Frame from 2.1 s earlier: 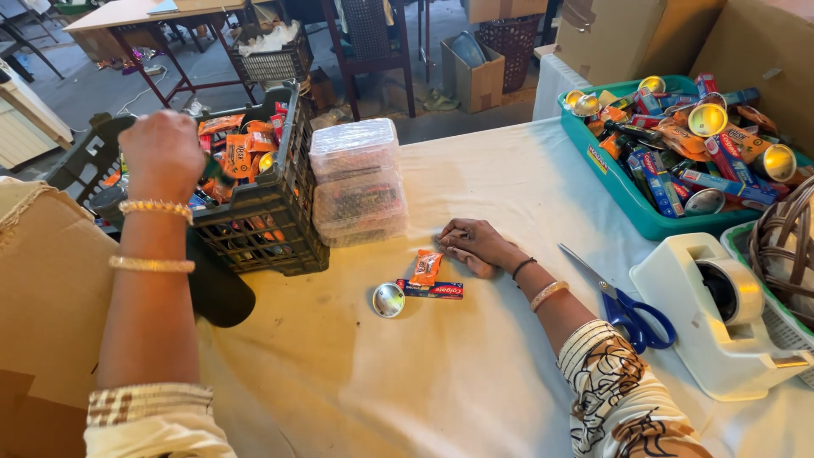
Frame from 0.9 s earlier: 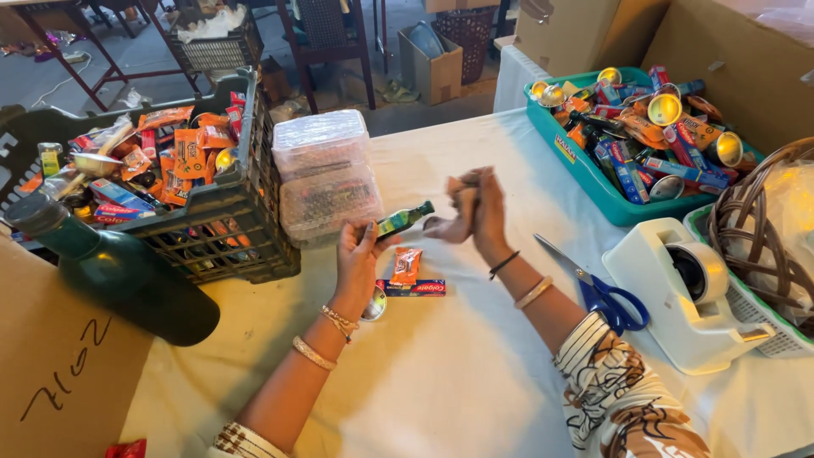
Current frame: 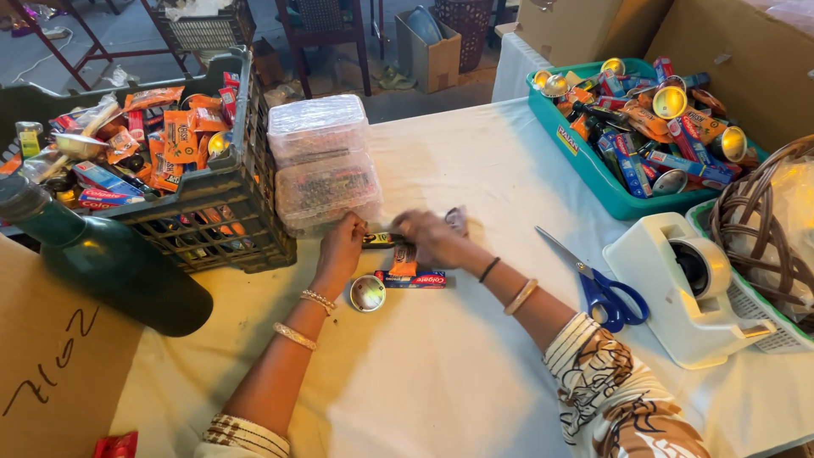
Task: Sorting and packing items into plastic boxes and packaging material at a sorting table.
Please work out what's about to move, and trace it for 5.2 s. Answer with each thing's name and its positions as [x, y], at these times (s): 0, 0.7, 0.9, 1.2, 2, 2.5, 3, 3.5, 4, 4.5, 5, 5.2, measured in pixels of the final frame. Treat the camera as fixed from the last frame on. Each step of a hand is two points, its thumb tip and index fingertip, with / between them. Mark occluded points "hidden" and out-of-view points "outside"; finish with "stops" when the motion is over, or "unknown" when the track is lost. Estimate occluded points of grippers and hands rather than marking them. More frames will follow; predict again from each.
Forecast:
dark green and black sachet: [383, 239] [386, 244] [386, 244] [394, 240] [400, 227] [395, 243] stops
orange sachet: [404, 261] [404, 261] [404, 261] [404, 261] [404, 261] [417, 255] [413, 238] [428, 225] [460, 231] stops
small Colgate toothpaste box: [412, 279] [412, 279] [412, 279] [412, 279] [412, 279] [412, 279] [412, 279] [412, 279] [411, 236] [350, 214] [396, 213] [429, 252]
crumpled beige cloth: [455, 223] [463, 254] [466, 253] [454, 248] [421, 209] [439, 202] [416, 204] [442, 208] [463, 154] [352, 260] [423, 215] [451, 252]
left hand: [362, 225]/[361, 226] [346, 220]/[339, 221] [347, 218]/[336, 220] [397, 243]/[379, 242] [398, 235]/[399, 233] [430, 270]/[411, 234] [420, 247]/[414, 232] [416, 244]/[399, 224] [424, 247]/[409, 234] [321, 204]/[357, 195] [392, 247]/[386, 231] [396, 319]/[385, 280]
right hand: [406, 224]/[400, 221] [433, 249]/[441, 239] [437, 248]/[444, 238] [428, 230]/[430, 210] [426, 216]/[418, 196] [436, 198]/[430, 183] [420, 192]/[419, 217] [432, 189]/[434, 200] [467, 153]/[463, 157] [365, 290]/[353, 255] [412, 234]/[415, 202] [421, 251]/[428, 234]

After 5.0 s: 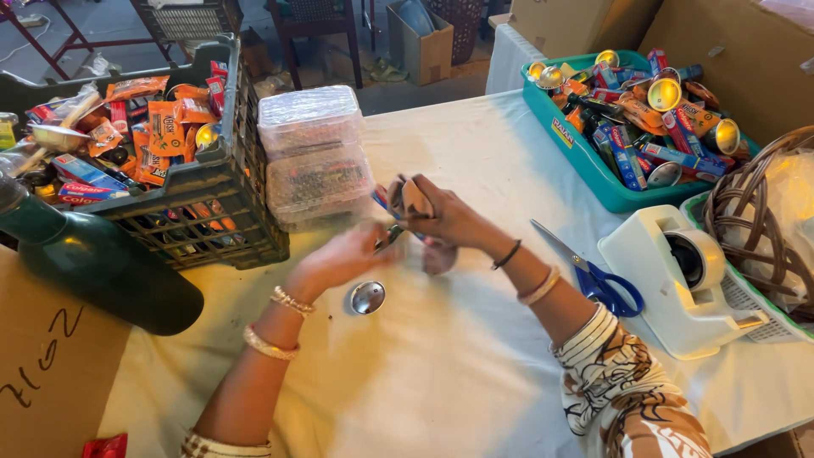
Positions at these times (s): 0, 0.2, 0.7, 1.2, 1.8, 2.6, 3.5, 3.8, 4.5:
small Colgate toothpaste box: [392, 206] [425, 245] [438, 252] stops
small round metal cup: [366, 298] [372, 297] [399, 277] [421, 260] [411, 284] [416, 277] stops
crumpled beige cloth: [418, 207] [447, 245] [373, 231] [395, 213] [484, 225] [517, 231] stops
left hand: [387, 240]/[380, 224] [391, 313]/[379, 273] [349, 194]/[379, 211] [435, 272]/[437, 263] [424, 295]/[411, 272] [428, 272]/[415, 251] [804, 175]/outside [790, 160]/[783, 150] [533, 199]/[533, 197]
right hand: [408, 228]/[410, 194] [417, 244]/[423, 227] [374, 246]/[366, 213] [402, 209]/[411, 210] [475, 230]/[473, 221] [545, 194]/[564, 182] [791, 246]/outside [799, 242]/outside [808, 200]/outside

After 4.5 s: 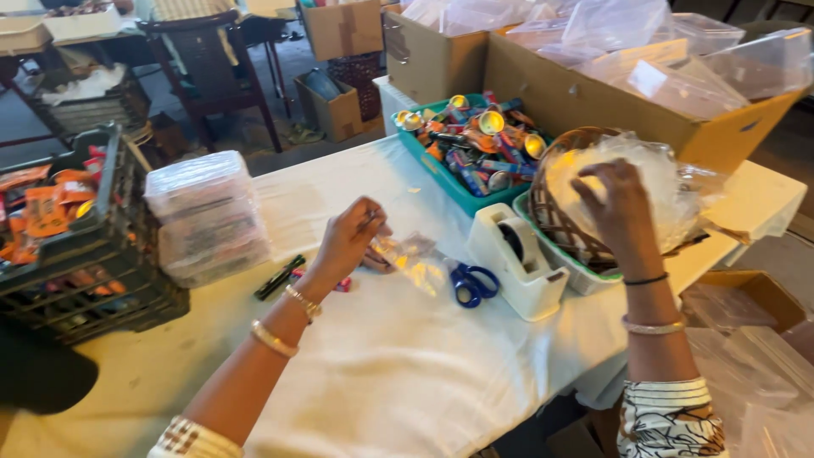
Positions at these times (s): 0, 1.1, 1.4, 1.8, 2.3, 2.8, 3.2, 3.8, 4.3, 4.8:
small Colgate toothpaste box: [333, 282] [333, 282] [333, 282] [333, 282] [340, 267] [359, 275] [354, 279] [355, 277] [345, 284] [358, 258]
small clear plastic bag: [410, 261] [329, 320] [312, 322] [314, 345] [315, 339] [314, 339] [313, 336] [314, 333] [309, 334] [313, 325]
left hand: [381, 219]/[381, 217] [309, 292]/[304, 279] [280, 288]/[268, 289] [320, 321]/[309, 310] [307, 311]/[305, 305] [309, 307]/[306, 305] [310, 306]/[307, 304] [305, 299]/[302, 300] [302, 298]/[297, 298] [296, 292]/[297, 295]
right hand: [570, 186]/[581, 176] [329, 291]/[329, 282] [339, 286]/[345, 290] [341, 284]/[337, 288] [366, 272]/[345, 254] [381, 274]/[364, 262] [380, 277]/[360, 264] [380, 275]/[360, 263] [374, 278]/[353, 267] [383, 251]/[369, 241]

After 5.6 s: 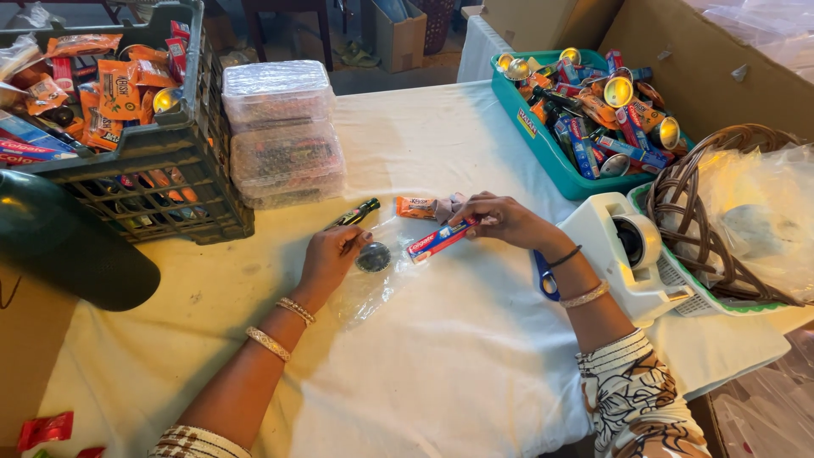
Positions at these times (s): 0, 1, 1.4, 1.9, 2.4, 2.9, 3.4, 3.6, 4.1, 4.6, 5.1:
dark green and black sachet: [355, 215] [355, 215] [355, 215] [355, 215] [355, 215] [355, 215] [354, 212] [367, 198] [434, 213] [431, 247] [391, 263]
small Colgate toothpaste box: [439, 239] [430, 241] [404, 268] [386, 283] [373, 292] [373, 300] stops
left hand: [366, 238]/[363, 237] [368, 235]/[361, 236] [368, 234]/[361, 238] [370, 234]/[363, 237] [374, 238]/[366, 242] [374, 236]/[365, 241] [337, 230]/[337, 217] [347, 217]/[347, 198] [377, 240]/[374, 226] [371, 235]/[367, 238] [373, 240]/[369, 239]
right hand: [467, 242]/[451, 224] [459, 238]/[446, 223] [433, 257]/[417, 246] [400, 277]/[399, 242] [390, 295]/[387, 243] [395, 301]/[377, 258] [425, 231]/[422, 223] [438, 217]/[430, 211] [462, 194]/[463, 188] [447, 215]/[443, 209] [420, 241]/[423, 234]

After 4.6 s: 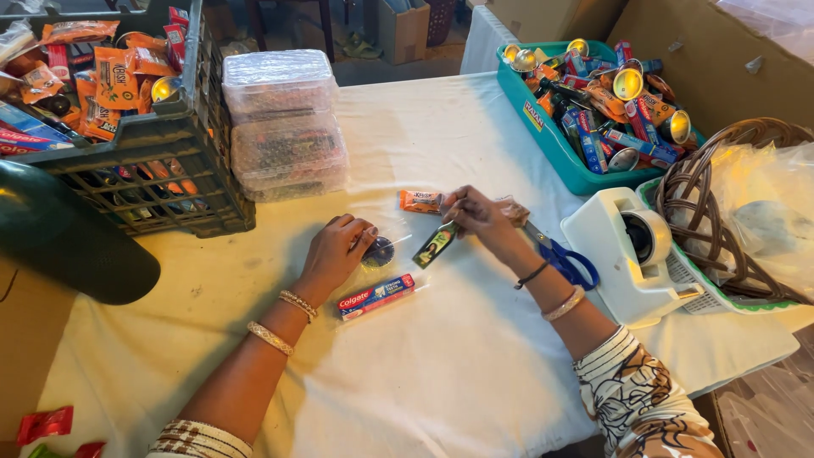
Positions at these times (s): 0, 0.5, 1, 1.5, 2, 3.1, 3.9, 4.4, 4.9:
dark green and black sachet: [435, 244] [395, 259] [364, 282] stops
orange sachet: [421, 201] [421, 201] [421, 201] [426, 199] [428, 205] [434, 236] [374, 253] [368, 255] [352, 263]
left hand: [375, 231]/[371, 234] [376, 236]/[372, 235] [375, 238]/[367, 236] [360, 234]/[358, 241] stops
right hand: [452, 212]/[448, 205] [424, 237]/[427, 231] [416, 247]/[406, 242] [442, 223]/[441, 196] [443, 215]/[449, 203] [442, 228]/[441, 226] [411, 240]/[402, 224] [399, 244]/[404, 213] [427, 221]/[428, 205]

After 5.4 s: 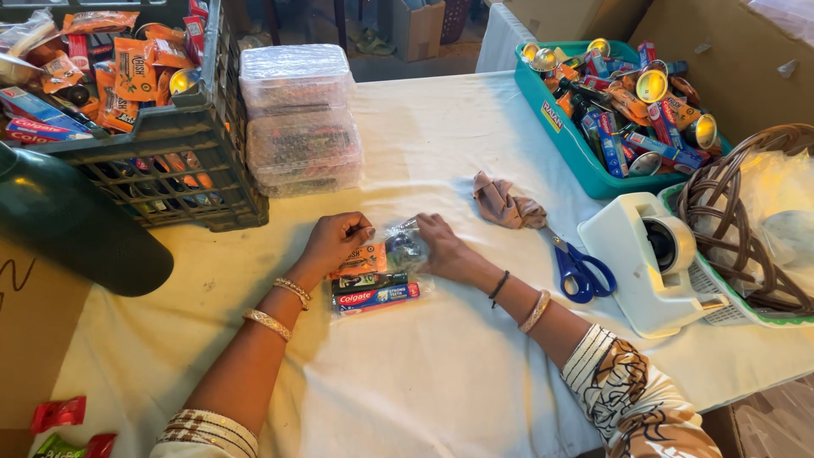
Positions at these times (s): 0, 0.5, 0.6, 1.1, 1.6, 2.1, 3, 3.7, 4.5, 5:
dark green and black sachet: [369, 282] [369, 282] [369, 282] [369, 282] [369, 282] [369, 282] [375, 277] [342, 282] [354, 284] [353, 286]
small Colgate toothpaste box: [376, 298] [376, 298] [376, 298] [376, 298] [376, 298] [376, 298] [385, 291] [415, 284] [425, 283] [425, 284]
small round metal cup: [404, 249] [443, 245] [441, 250] [441, 254] [405, 248] [405, 244] [396, 250] [416, 253] [395, 239] [395, 243]
small clear plastic bag: [382, 271] [386, 268] [385, 268] [387, 268] [385, 269] [386, 265] [386, 267] [397, 264] [387, 258] [386, 261]
left hand: [371, 232]/[367, 233] [373, 232]/[368, 232] [373, 232]/[369, 231] [373, 231]/[369, 231] [374, 231]/[369, 231] [374, 230]/[369, 229] [390, 256]/[380, 237] [405, 259]/[397, 236] [432, 285]/[407, 241] [435, 291]/[407, 241]
right hand: [415, 272]/[411, 229] [453, 266]/[435, 232] [452, 273]/[431, 239] [453, 275]/[431, 243] [420, 257]/[409, 238] [424, 241]/[423, 229] [404, 253]/[418, 244] [421, 226]/[414, 237] [415, 246]/[418, 232] [430, 251]/[436, 231]

